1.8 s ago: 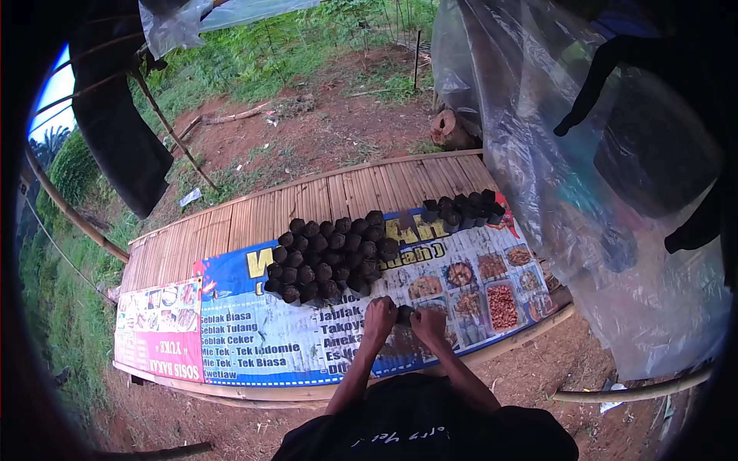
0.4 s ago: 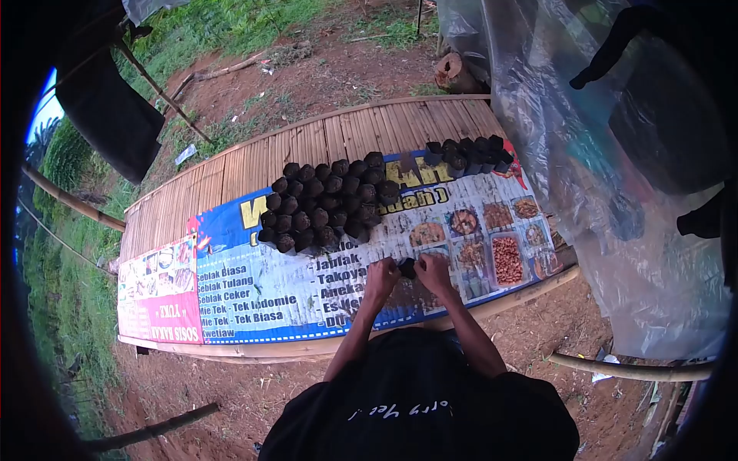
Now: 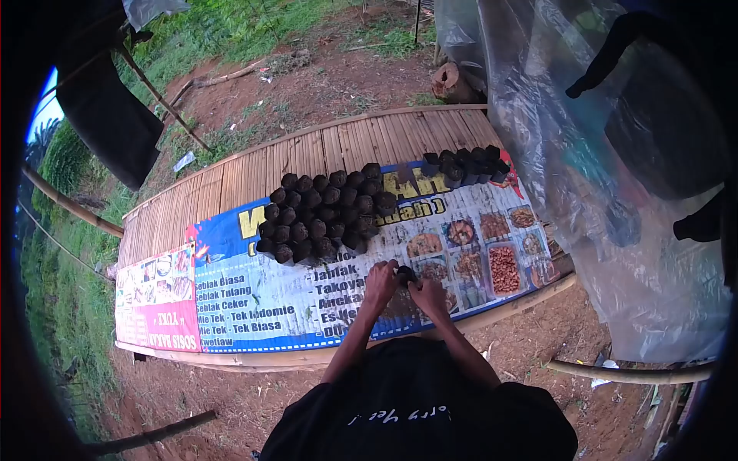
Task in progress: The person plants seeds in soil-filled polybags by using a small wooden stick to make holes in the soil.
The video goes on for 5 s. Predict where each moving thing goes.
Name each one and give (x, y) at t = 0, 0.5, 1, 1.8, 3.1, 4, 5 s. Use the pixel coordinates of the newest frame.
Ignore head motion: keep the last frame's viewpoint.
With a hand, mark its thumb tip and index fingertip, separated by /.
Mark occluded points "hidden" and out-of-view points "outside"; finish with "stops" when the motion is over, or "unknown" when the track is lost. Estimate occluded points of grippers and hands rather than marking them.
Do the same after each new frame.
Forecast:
black soil-filled polybag: (405, 277) (406, 279) (404, 281) (403, 279) (414, 289) (405, 283) (404, 282)
left hand: (400, 273)/(395, 268) (394, 275)/(391, 276) (394, 279)/(391, 278) (394, 279)/(389, 278) (405, 284)/(401, 283) (396, 286)/(392, 284) (393, 279)/(392, 278)

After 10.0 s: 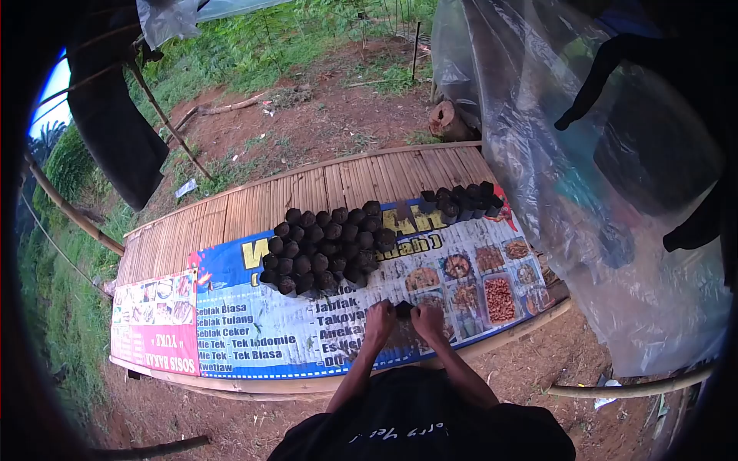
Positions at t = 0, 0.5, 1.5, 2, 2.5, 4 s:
black soil-filled polybag: (404, 310) (404, 310) (406, 312) (410, 312) (408, 314) (435, 211)
left hand: (392, 308)/(390, 308) (397, 305)/(390, 302) (395, 309)/(393, 310) (398, 305)/(396, 304) (392, 315)/(392, 310) (422, 253)/(421, 243)
right hand: (413, 307)/(418, 312) (414, 308)/(423, 314) (415, 309)/(420, 313) (417, 313)/(423, 317) (414, 324)/(422, 310) (429, 250)/(433, 242)

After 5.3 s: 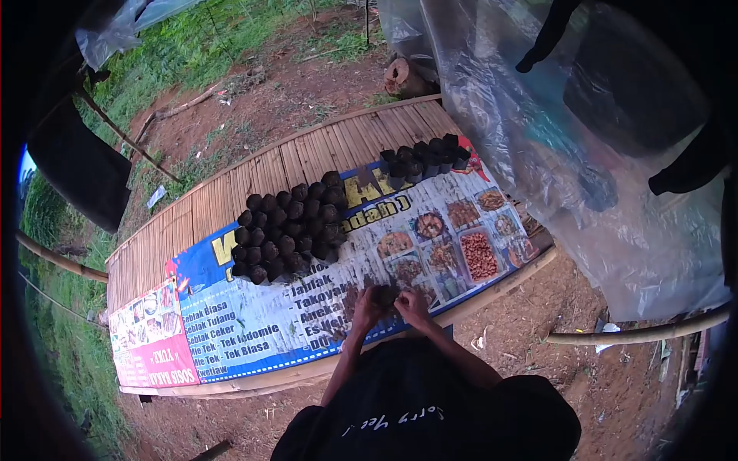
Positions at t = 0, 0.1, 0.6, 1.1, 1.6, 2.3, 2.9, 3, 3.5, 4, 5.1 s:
small wooden stick: hidden hidden hidden hidden (396, 279) (383, 284) hidden hidden hidden (385, 293) (386, 291)
left hand: (388, 305)/(381, 287) (390, 304)/(382, 287) (388, 306)/(377, 285) (387, 301)/(375, 280) (378, 292)/(371, 285) (375, 291)/(373, 288) (390, 306)/(382, 280) stops
right hand: (395, 302)/(399, 301) (399, 303)/(402, 304) (472, 259)/(473, 250) (419, 267)/(422, 262) (392, 286)/(394, 282) (386, 290)/(385, 287) stops

